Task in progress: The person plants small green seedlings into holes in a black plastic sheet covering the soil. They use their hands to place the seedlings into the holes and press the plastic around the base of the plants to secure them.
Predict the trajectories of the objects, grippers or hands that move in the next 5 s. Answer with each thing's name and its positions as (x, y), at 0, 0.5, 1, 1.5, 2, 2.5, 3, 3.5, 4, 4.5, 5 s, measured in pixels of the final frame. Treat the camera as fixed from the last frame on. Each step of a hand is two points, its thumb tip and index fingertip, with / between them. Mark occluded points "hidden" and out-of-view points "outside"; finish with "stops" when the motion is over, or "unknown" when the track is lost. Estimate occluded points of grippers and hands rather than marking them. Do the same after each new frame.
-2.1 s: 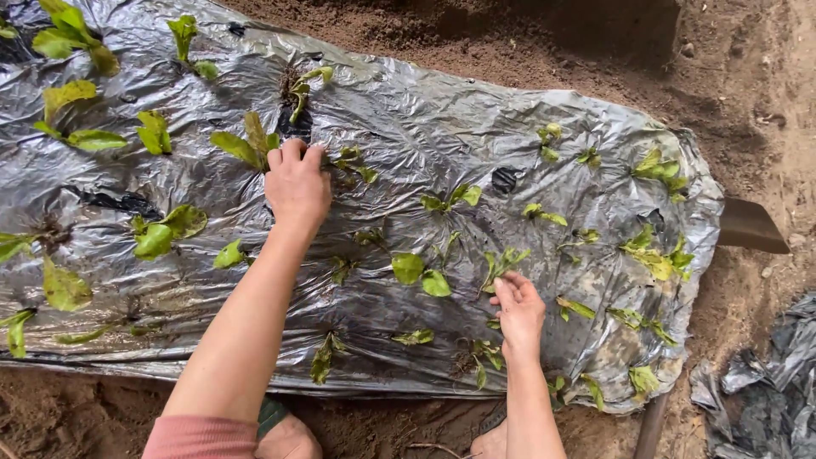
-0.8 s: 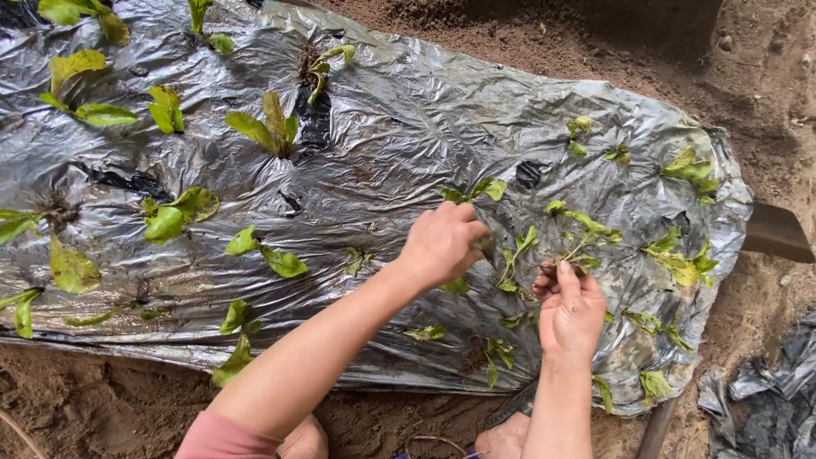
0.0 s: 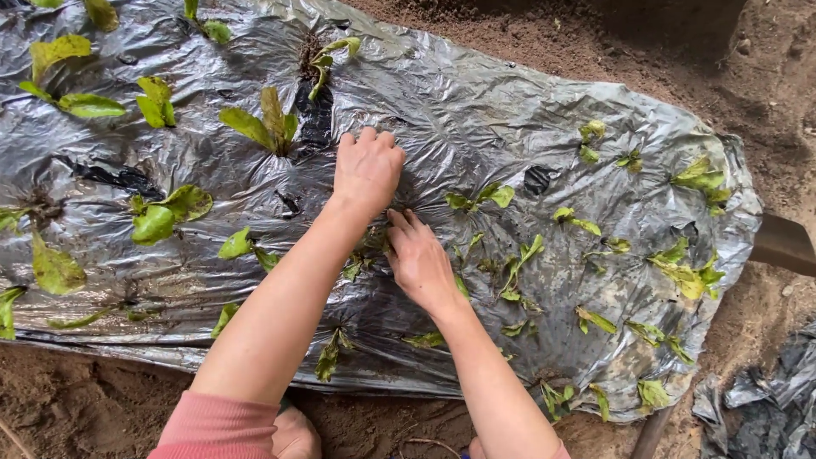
small seedling with pale green leaves: hidden hidden hidden (427, 154) (393, 167) stops
small wilted olive-green seedling: (490, 266) (490, 266) (490, 266) (490, 266) (490, 266) (490, 266) (490, 266) (490, 266) (517, 247) hidden hidden
left hand: (392, 164)/(394, 165) (397, 161)/(397, 161) (397, 161)/(401, 158) (368, 194)/(389, 153) (367, 182)/(388, 148) (364, 186)/(388, 145) (368, 206)/(383, 135) (399, 177)/(396, 109) (388, 107)/(392, 91) (413, 76)/(411, 86) (408, 83)/(409, 81)
right hand: (386, 251)/(388, 239) (385, 249)/(387, 237) (391, 245)/(389, 237) (417, 177)/(420, 179) (403, 184)/(404, 184) (404, 187)/(403, 186) (511, 288)/(519, 273) (483, 284)/(494, 280) (485, 256)/(492, 248) (421, 164)/(416, 146) (410, 174)/(412, 161)

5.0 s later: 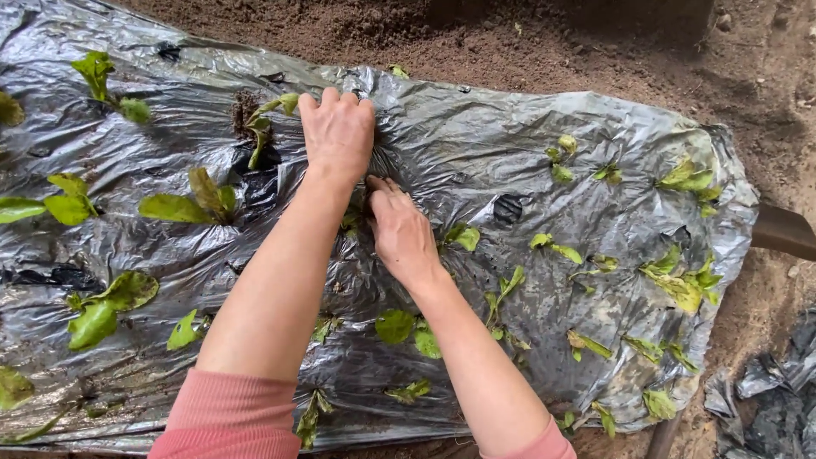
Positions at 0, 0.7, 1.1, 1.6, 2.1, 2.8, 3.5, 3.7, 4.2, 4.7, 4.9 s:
small wilted olive-green seedling: hidden (421, 202) (413, 244) (414, 146) (380, 137) (371, 140) stops
slender green seedling with narrow leaves: (506, 288) (506, 288) (506, 288) (506, 288) (506, 288) (506, 288) (506, 288) (501, 297) (555, 350) (516, 261) (459, 218)
left hand: (360, 122)/(361, 119) (380, 210)/(385, 202) (378, 254)/(377, 256) (332, 240)/(319, 211) (341, 250)/(331, 220) (340, 252)/(333, 223) (401, 259)/(402, 235) (451, 309)/(456, 288) (526, 370)/(522, 363) (457, 216)/(464, 201) (438, 164)/(442, 155)
right hand: (372, 221)/(373, 206) (398, 214)/(404, 200) (397, 251)/(406, 234) (393, 153)/(395, 142) (374, 139)/(374, 128) (384, 150)/(377, 130) (489, 324)/(493, 319) (497, 328)/(497, 324) (528, 374)/(529, 352) (501, 274)/(506, 265) (460, 237)/(465, 226)

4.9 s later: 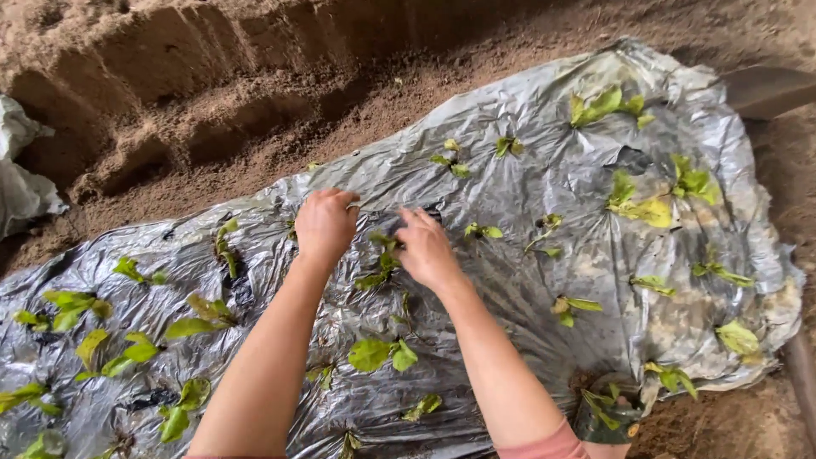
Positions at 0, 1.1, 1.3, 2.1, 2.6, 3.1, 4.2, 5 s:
slender green seedling with narrow leaves: (386, 242) hidden hidden hidden (406, 189) (394, 178) (386, 206) (386, 198)
left hand: (355, 211)/(358, 203) (367, 204)/(361, 194) (366, 204)/(359, 192) (364, 203)/(359, 186) (309, 176)/(297, 148) (222, 242)/(203, 221) (217, 255)/(200, 236) (230, 250)/(216, 232)
right hand: (395, 256)/(396, 246) (399, 267)/(396, 258) (402, 261)/(398, 260) (407, 260)/(400, 259) (404, 213)/(410, 206) (384, 194)/(389, 186) (393, 206)/(389, 200) (385, 206)/(388, 198)

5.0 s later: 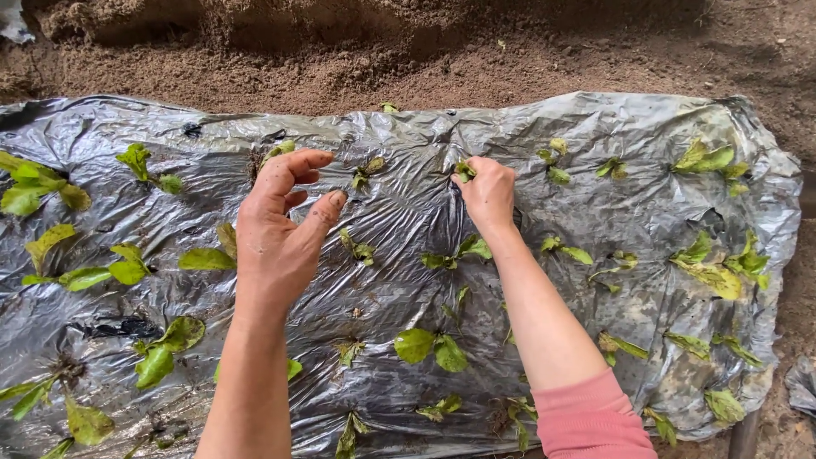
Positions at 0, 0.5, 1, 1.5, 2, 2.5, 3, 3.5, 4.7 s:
small thin-stemmed seedling: (617, 266) (617, 266) (617, 266) (617, 266) (609, 260) (613, 316) (499, 409) (492, 411) (499, 399)
tiny dark green seedling: (530, 367) (530, 367) (530, 367) (530, 367) (530, 367) (530, 367) (529, 369) (528, 371) (503, 406)
left hand: (343, 191)/(329, 161) (352, 198)/(340, 165) (418, 223)/(409, 189) (583, 357)/(581, 312) outside/(540, 414) (487, 452)/(484, 403) (490, 400)/(491, 384) (480, 408)/(484, 394) (513, 402)/(508, 376)
right hand: (455, 179)/(462, 172) (452, 177)/(457, 169) (447, 307)/(464, 300) (474, 313)/(483, 316) (589, 266)/(611, 261) (593, 322)/(589, 307) (519, 425)/(508, 392) (540, 376)/(540, 372) (490, 411)/(498, 374)

